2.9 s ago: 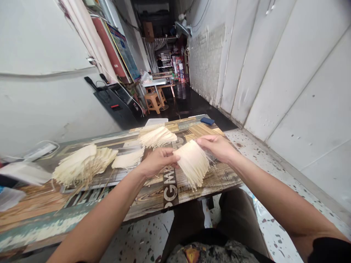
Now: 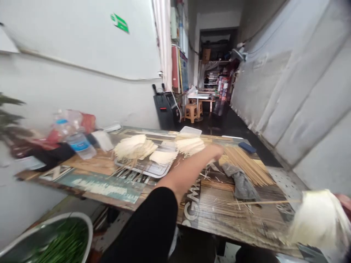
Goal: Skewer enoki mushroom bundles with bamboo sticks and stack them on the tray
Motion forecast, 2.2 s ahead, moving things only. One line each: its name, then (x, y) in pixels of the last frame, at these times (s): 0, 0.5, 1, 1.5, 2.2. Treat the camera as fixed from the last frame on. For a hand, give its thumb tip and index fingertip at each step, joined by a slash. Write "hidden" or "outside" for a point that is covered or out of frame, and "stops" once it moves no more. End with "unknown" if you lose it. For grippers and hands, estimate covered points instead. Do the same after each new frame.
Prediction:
pale fringed bundle on a bamboo skewer: hidden (251, 205) (187, 164) (163, 156) (168, 160)
thin pale offcut strip: (223, 159) (207, 164) stops
left hand: (228, 157)/(226, 154) (235, 202)/(238, 188) (176, 166)/(178, 169) (154, 154)/(155, 154) (190, 146)/(190, 142)

